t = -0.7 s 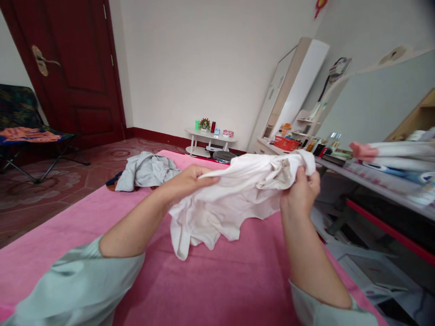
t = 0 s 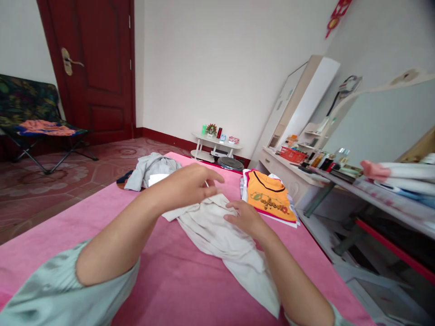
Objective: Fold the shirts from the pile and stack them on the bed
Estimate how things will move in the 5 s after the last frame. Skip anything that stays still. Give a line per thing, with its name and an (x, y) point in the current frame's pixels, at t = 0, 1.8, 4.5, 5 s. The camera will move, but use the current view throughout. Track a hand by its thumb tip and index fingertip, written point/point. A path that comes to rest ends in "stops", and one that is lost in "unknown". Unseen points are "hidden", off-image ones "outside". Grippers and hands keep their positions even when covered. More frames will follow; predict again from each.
white T-shirt: (221, 235) (222, 187) (210, 211) (210, 221)
left hand: (218, 190)/(224, 185) (202, 146)/(199, 136) (228, 248)/(238, 236) (267, 263)/(267, 263)

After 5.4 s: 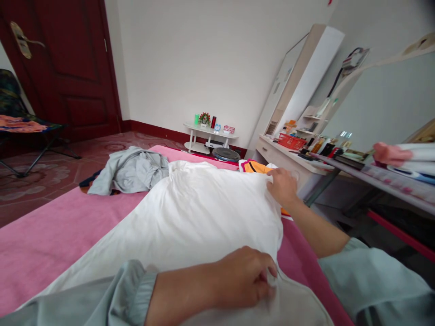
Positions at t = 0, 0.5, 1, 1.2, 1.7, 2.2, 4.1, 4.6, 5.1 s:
white T-shirt: (200, 226) (213, 240) (218, 239) (219, 239) (220, 240) (218, 246) (211, 255) (214, 222) (220, 220)
light gray shirt: (130, 170) (130, 170) (130, 170) (130, 170) (130, 170) (130, 170) (130, 170) (128, 162) (143, 140)
left hand: (268, 289)/(275, 280) (226, 223)/(222, 205) (227, 222)/(222, 205) unknown
right hand: (273, 182)/(270, 175) (258, 179)/(257, 175) (233, 188)/(239, 186) (242, 184)/(242, 186) (263, 178)/(262, 184) (286, 184)/(287, 182) (305, 284)/(299, 274) (188, 247)/(185, 237) (191, 245)/(187, 235)

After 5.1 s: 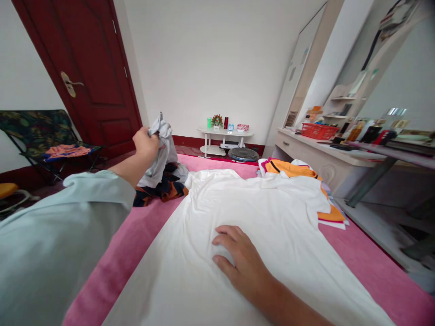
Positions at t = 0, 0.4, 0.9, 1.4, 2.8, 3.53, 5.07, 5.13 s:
white T-shirt: (245, 231) (245, 231) (245, 231) (245, 229) (237, 232) (231, 226) (222, 228) (222, 228)
light gray shirt: (162, 152) (165, 167) (156, 172) stops
navy and orange patterned shirt: (162, 189) (162, 189) (154, 203) (134, 196) stops
left hand: (155, 136)/(154, 135) (180, 183)/(182, 179) (156, 207)/(159, 207) (188, 180)/(186, 170) (212, 180)/(214, 178) (200, 167)/(201, 164) (193, 174)/(191, 165) (195, 178)/(193, 168)
right hand: (218, 258)/(213, 247) (218, 259)/(214, 246) (218, 259)/(214, 247) (219, 258)/(214, 247) (267, 181)/(268, 174) unknown

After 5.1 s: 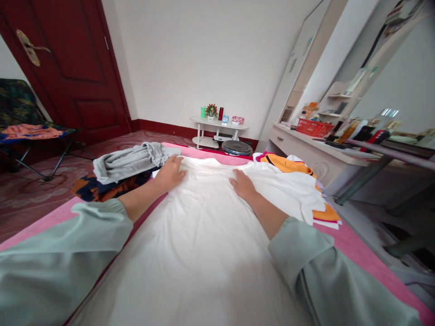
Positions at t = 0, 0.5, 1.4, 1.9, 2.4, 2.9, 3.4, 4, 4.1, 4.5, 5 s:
white T-shirt: (211, 226) (215, 235) (221, 238) (218, 242) (214, 254) (238, 261) (237, 238) (234, 232) stops
left hand: (184, 170)/(182, 158) (161, 201)/(166, 194) (187, 191)/(204, 188) (172, 188)/(178, 180) unknown

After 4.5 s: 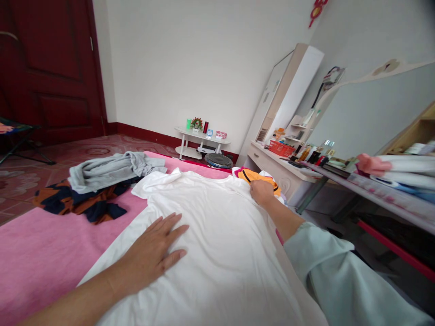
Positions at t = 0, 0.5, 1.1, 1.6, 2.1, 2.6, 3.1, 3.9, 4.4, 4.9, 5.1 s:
white T-shirt: (211, 235) (213, 236) (203, 236) (187, 251) (185, 260) (189, 262) (177, 291) (222, 267) (226, 244) (222, 245) (222, 241)
left hand: (182, 251)/(188, 227) (183, 251)/(189, 227) (183, 251)/(189, 226) (183, 252)/(188, 226) (178, 254)/(185, 231) (82, 300)/(85, 275) outside outside (220, 277)/(222, 247) stops

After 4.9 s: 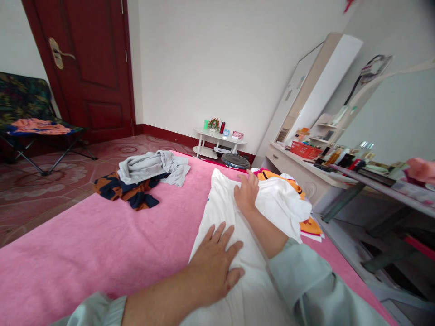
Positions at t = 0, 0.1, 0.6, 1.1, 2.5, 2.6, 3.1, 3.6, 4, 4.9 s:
white T-shirt: (243, 243) (244, 239) (229, 221) (241, 283) (255, 254) (256, 256) (248, 247) (250, 247) (253, 253) (253, 283)
left hand: (246, 272)/(245, 244) (245, 272)/(244, 243) (245, 274)/(241, 238) (215, 232)/(220, 216) (231, 230)/(232, 215) (231, 231)/(232, 216) (232, 231)/(233, 216) (231, 231)/(233, 216) (231, 231)/(232, 217) (243, 225)/(238, 200)
right hand: (239, 187)/(238, 177) (228, 183)/(222, 176) (214, 173)/(217, 172) (232, 221)/(228, 210) (307, 201)/(308, 203) (305, 199)/(310, 199) (242, 204)/(240, 196) (291, 199)/(308, 200) (295, 194)/(297, 195) outside

